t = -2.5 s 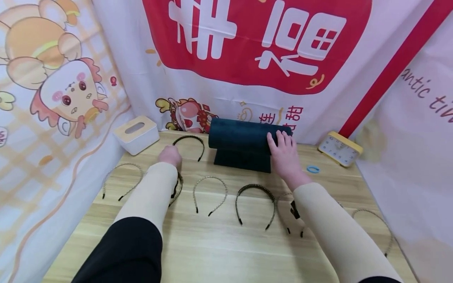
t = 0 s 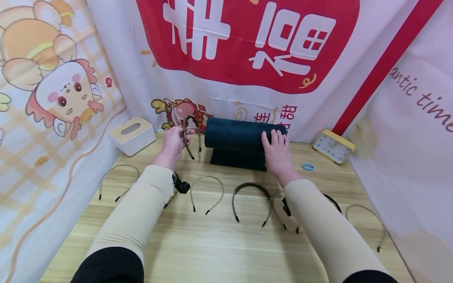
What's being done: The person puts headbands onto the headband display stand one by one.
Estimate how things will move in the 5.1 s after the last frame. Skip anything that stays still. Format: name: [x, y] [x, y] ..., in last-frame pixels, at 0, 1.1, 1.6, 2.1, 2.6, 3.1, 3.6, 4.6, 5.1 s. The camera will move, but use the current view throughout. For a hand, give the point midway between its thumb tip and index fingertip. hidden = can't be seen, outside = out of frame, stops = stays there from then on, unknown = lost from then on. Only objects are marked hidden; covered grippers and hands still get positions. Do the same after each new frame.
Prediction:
brown braided headband: [190, 119] [199, 128] [213, 132] [229, 133] [239, 135] [244, 136] stops
left hand: [182, 128] [194, 128] [209, 129] [226, 131] [236, 132] [242, 129] [233, 128] [99, 177] [94, 182]

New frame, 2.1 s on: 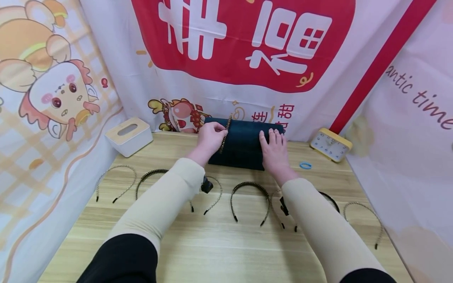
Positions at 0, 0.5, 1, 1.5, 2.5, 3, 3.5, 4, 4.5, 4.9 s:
brown braided headband: [226, 133] [236, 135] [241, 135] stops
thin pale beaded headband: [120, 166] [120, 166] [120, 166] [120, 166] [118, 166] [118, 166] [112, 161] [121, 152] [156, 133] [174, 135]
left hand: [223, 130] [234, 131] [239, 129] [231, 127] [95, 178] [91, 183] [98, 158] [127, 139] [157, 139] [166, 136]

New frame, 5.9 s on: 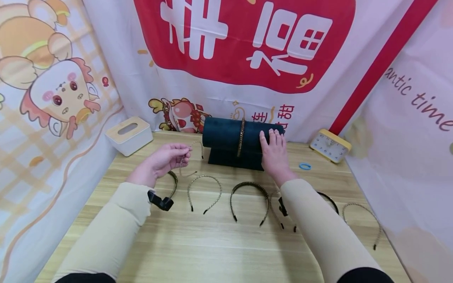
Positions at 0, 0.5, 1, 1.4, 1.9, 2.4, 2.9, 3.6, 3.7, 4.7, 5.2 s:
thin pale beaded headband: [188, 147] [187, 140] [198, 127] [210, 129] [218, 130] [218, 134] [222, 132] [237, 135] stops
brown braided headband: [171, 173] [171, 173] [171, 173] [171, 173] [171, 173] [171, 173] [171, 173] [171, 173] [171, 173] [161, 170] [161, 170]
left hand: [188, 149] [186, 134] [196, 120] [209, 118] [219, 122] [218, 131] [221, 136] [236, 137] [235, 137] [152, 167] [151, 169]

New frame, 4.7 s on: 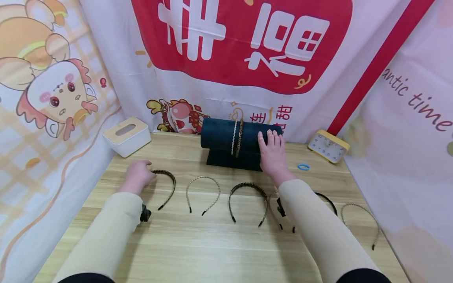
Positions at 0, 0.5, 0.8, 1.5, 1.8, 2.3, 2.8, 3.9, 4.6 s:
brown braided headband: [159, 171] [159, 171] [158, 169] [154, 156] [152, 149] [163, 139] [187, 134] [220, 133] [220, 135]

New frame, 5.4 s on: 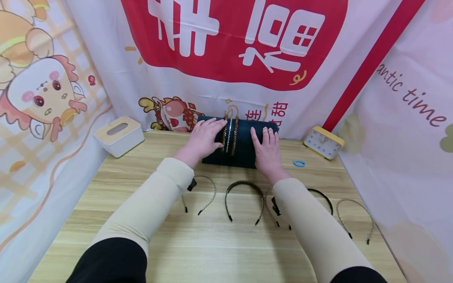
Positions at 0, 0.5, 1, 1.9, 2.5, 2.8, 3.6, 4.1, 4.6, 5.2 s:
thin pale beaded headband: [200, 175] [200, 175] [198, 176] [189, 179] [173, 154] [176, 140] [195, 125] [202, 126] [209, 130] [209, 131]
left hand: [222, 134] [183, 131] [192, 172] [185, 181] [173, 151] [175, 138] [191, 124] [200, 122] [207, 125] [209, 135]

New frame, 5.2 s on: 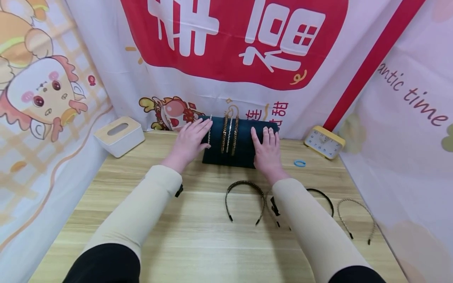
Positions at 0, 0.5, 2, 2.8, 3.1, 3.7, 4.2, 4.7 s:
thin pale beaded headband: [210, 131] [218, 133] stops
brown braided headband: [245, 182] [245, 182] [237, 181] [216, 180] [194, 174] [180, 163] [177, 163] [178, 141]
left hand: [209, 135] [217, 136] [222, 183] [202, 189] [187, 177] [177, 166] [175, 162] [175, 138]

